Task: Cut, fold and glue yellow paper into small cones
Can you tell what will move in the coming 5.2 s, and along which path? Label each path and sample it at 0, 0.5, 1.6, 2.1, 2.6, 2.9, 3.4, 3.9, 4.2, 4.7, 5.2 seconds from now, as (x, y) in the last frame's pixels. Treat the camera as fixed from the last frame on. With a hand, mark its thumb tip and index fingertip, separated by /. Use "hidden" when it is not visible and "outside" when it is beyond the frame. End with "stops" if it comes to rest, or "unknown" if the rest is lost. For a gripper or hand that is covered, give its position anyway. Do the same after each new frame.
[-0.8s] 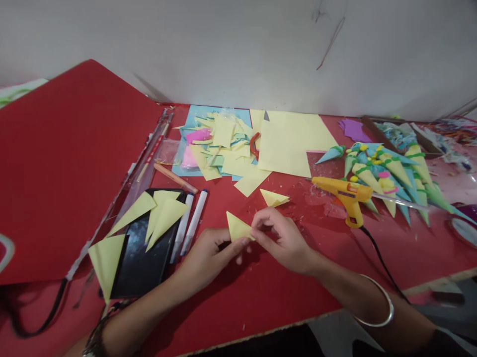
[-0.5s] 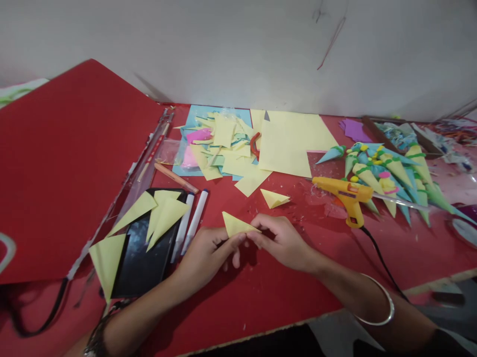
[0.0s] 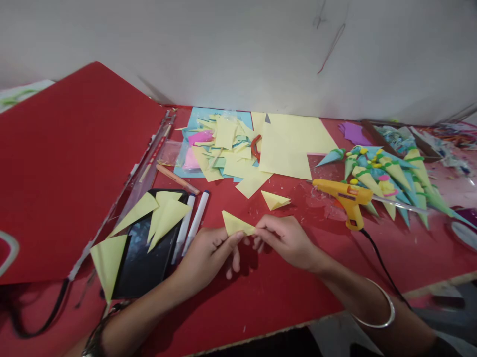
folded yellow paper triangle: (236, 225) (243, 224) (222, 231) (226, 237) (221, 225) (229, 232) (228, 232) (230, 229) (234, 234) (237, 235) (246, 225)
thin wooden stick: hidden hidden hidden hidden (307, 170) (296, 221) (289, 219) (273, 225) (264, 226) (269, 224) (278, 222)
left hand: (245, 235)/(241, 269) (245, 234)/(244, 225) (239, 225)/(235, 262) (248, 238)/(240, 262) (237, 223)/(246, 235) (236, 226)/(248, 251) (246, 236)/(237, 257) (241, 229)/(234, 255) (243, 233)/(227, 260) (248, 244)/(239, 259) (242, 241)/(246, 245)
right hand: (255, 230)/(255, 245) (251, 248)/(267, 265) (197, 214)/(200, 218) (202, 160)/(203, 166) unknown

